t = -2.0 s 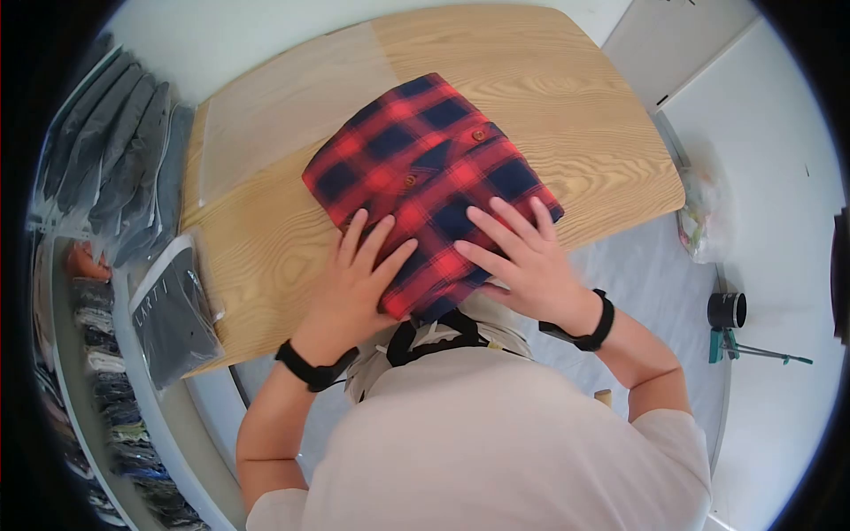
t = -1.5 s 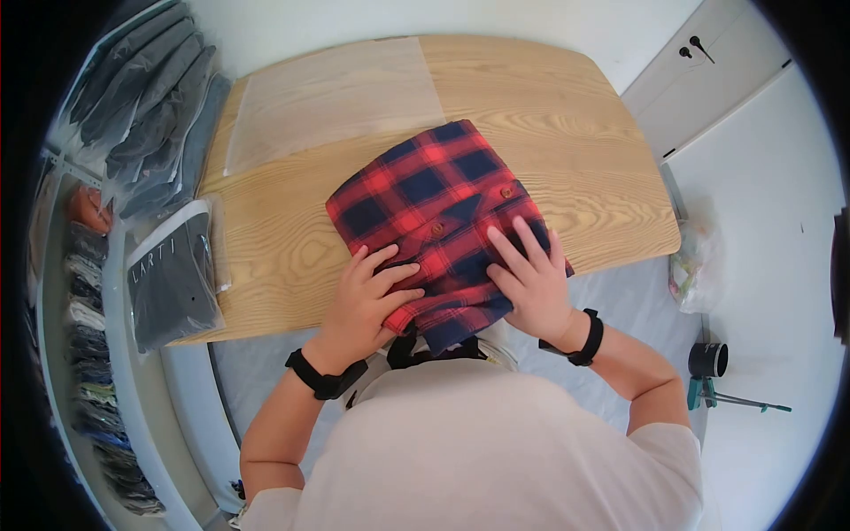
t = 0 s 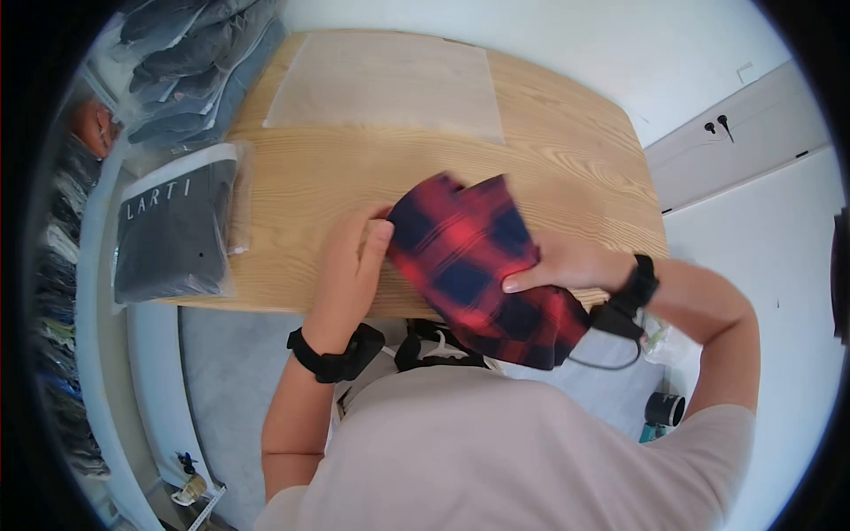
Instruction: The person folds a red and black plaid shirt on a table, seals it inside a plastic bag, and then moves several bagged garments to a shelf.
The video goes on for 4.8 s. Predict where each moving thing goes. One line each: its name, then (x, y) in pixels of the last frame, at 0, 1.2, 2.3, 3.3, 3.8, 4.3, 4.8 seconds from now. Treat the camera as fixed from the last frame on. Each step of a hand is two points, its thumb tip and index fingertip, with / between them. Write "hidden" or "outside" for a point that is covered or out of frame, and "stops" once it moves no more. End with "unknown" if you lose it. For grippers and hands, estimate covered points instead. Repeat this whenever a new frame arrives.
red and black plaid shirt: (481, 265) hidden hidden hidden hidden (603, 256) (660, 268)
translucent plastic zip bag: (388, 85) (406, 85) (460, 94) (448, 129) (450, 155) (444, 154) (480, 166)
left hand: (392, 227)/(384, 210) (312, 136)/(303, 124) (482, 158)/(468, 131) (433, 209)/(445, 216) (368, 230)/(374, 207) (354, 217)/(363, 205) (445, 244)/(463, 240)

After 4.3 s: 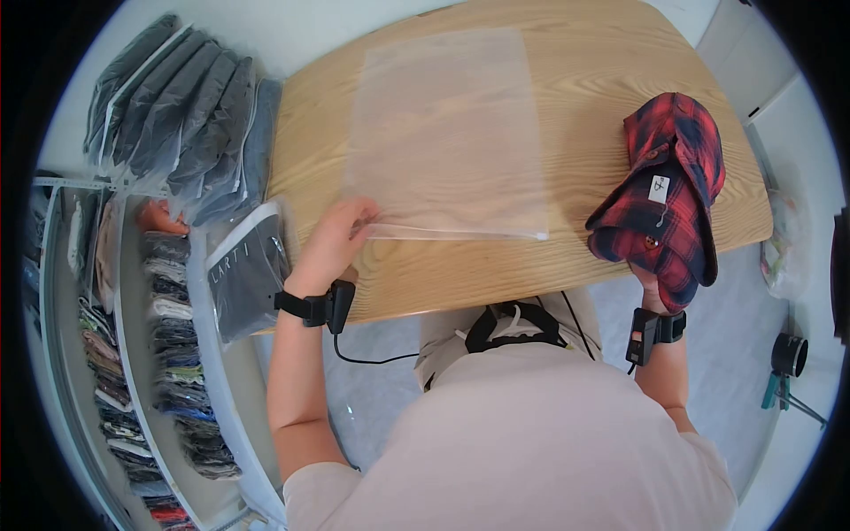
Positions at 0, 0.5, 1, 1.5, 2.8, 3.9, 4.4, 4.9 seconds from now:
red and black plaid shirt: (664, 194) (727, 204) (532, 268) (568, 234) (490, 151) (461, 151) (427, 111) (421, 110)
translucent plastic zip bag: (446, 135) (474, 138) (449, 105) (427, 113) (463, 137) (458, 147) (446, 137) (438, 135)
left hand: (371, 233)/(376, 220) (446, 239)/(463, 229) (416, 235)/(445, 158) (454, 214)/(492, 149) (481, 269)/(517, 227) (456, 287)/(485, 253) (457, 296)/(488, 267) (436, 297)/(463, 268)
right hand: (672, 221)/(658, 199) (727, 252)/(707, 214) (581, 323)/(577, 289) (577, 259)/(589, 230) (410, 224)/(405, 179) (495, 223)/(462, 191) (470, 164)/(430, 142) (458, 166)/(431, 144)

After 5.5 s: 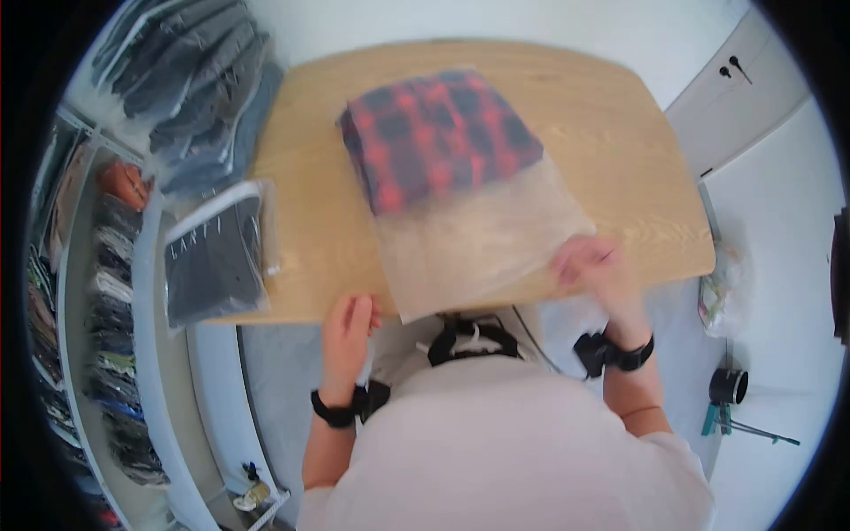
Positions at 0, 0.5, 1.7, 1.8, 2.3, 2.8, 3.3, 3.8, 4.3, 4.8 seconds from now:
red and black plaid shirt: (438, 137) (438, 137) (438, 137) (438, 137) (438, 137) (438, 137) (457, 178) (456, 177) (452, 168) (424, 152)
translucent plastic zip bag: (458, 189) (454, 192) (455, 186) (453, 188) (452, 187) (443, 191) (460, 206) (456, 182) (452, 176) (439, 170)
left hand: (377, 305)/(379, 295) (353, 288)/(352, 290) (541, 283)/(549, 269) (536, 283)/(541, 270) (394, 308)/(399, 293) (335, 260)/(356, 221) (364, 289)/(377, 273) (363, 212)/(367, 248) (362, 208)/(368, 245) (352, 205)/(338, 206)
right hand: (558, 253)/(550, 256) (560, 249)/(563, 258) (549, 280)/(551, 274) (549, 279)/(550, 273) (560, 284)/(563, 278) (538, 245)/(521, 214) (557, 260)/(545, 252) (559, 208)/(552, 232) (578, 193)/(582, 188) (468, 204)/(466, 168)

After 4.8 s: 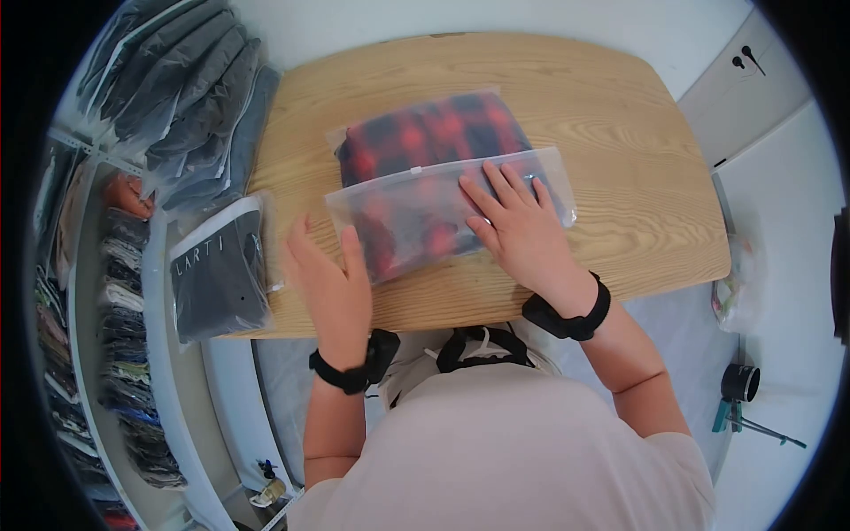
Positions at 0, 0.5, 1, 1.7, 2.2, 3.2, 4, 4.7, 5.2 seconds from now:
translucent plastic zip bag: (442, 182) (436, 175) (432, 175) (438, 173) (442, 172) (447, 199) stops
left hand: (349, 228)/(336, 229) (432, 204)/(395, 157) (432, 206)/(399, 164) unknown
right hand: (474, 220)/(470, 181) (465, 212)/(452, 169) (465, 211)/(450, 172) unknown

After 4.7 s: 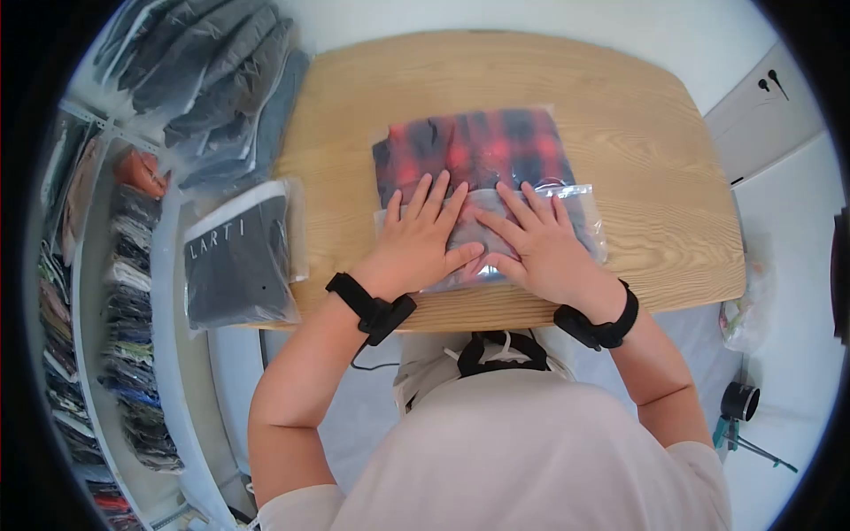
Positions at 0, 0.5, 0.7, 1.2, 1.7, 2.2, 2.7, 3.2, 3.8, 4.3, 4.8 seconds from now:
red and black plaid shirt: (475, 194) (475, 194) (475, 194) (475, 194) (475, 194) (496, 208) (487, 214) (457, 197) stops
translucent plastic zip bag: (478, 196) (481, 196) (480, 196) (480, 198) (482, 198) (500, 211) (492, 213) (458, 197) stops
left hand: (474, 250)/(458, 186) (460, 227)/(452, 185) (458, 194)/(448, 188) (386, 207)/(375, 211) (422, 290)/(426, 244) (408, 284)/(406, 254) (403, 280)/(385, 241) (368, 200)/(341, 172) (390, 274)/(366, 236) (390, 277)/(369, 236) (321, 269)/(315, 226)
right hand: (492, 260)/(482, 214) (492, 260)/(484, 209) (493, 259)/(488, 205) (491, 259)/(487, 206) (501, 265)/(497, 203) (610, 256)/(613, 210) (631, 200)/(623, 183) (560, 144)/(556, 140) (612, 255)/(615, 236) (612, 258)/(609, 234) (589, 229)/(587, 206)

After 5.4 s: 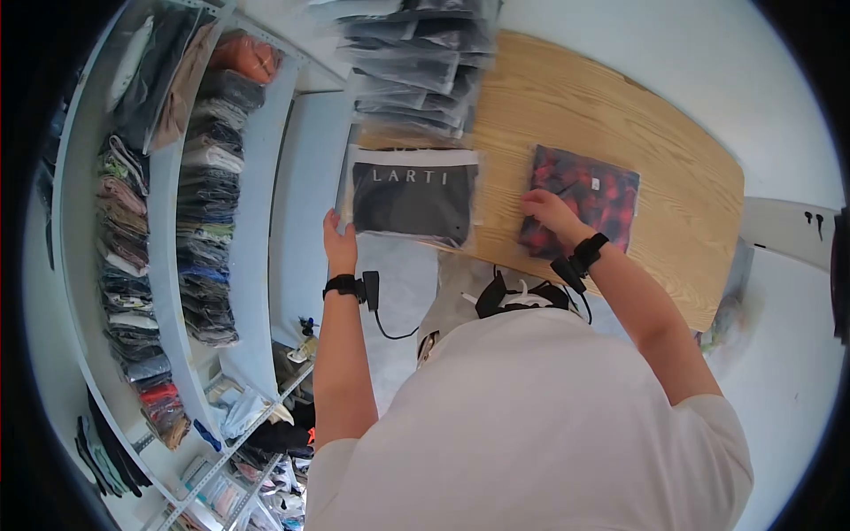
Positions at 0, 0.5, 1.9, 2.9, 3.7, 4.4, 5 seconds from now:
bagged dark LARTI garment: (413, 195) (413, 195) (585, 207) stops
left hand: (352, 223)/(332, 208) (372, 184)/(348, 175) (551, 189)/(531, 181) (334, 155)/(335, 144) (343, 20)/(353, 9) outside (354, 3)/outside
right hand: (522, 205)/(520, 201) (453, 194)/(466, 201) (629, 216)/(630, 207) (668, 213)/(661, 205) outside outside outside

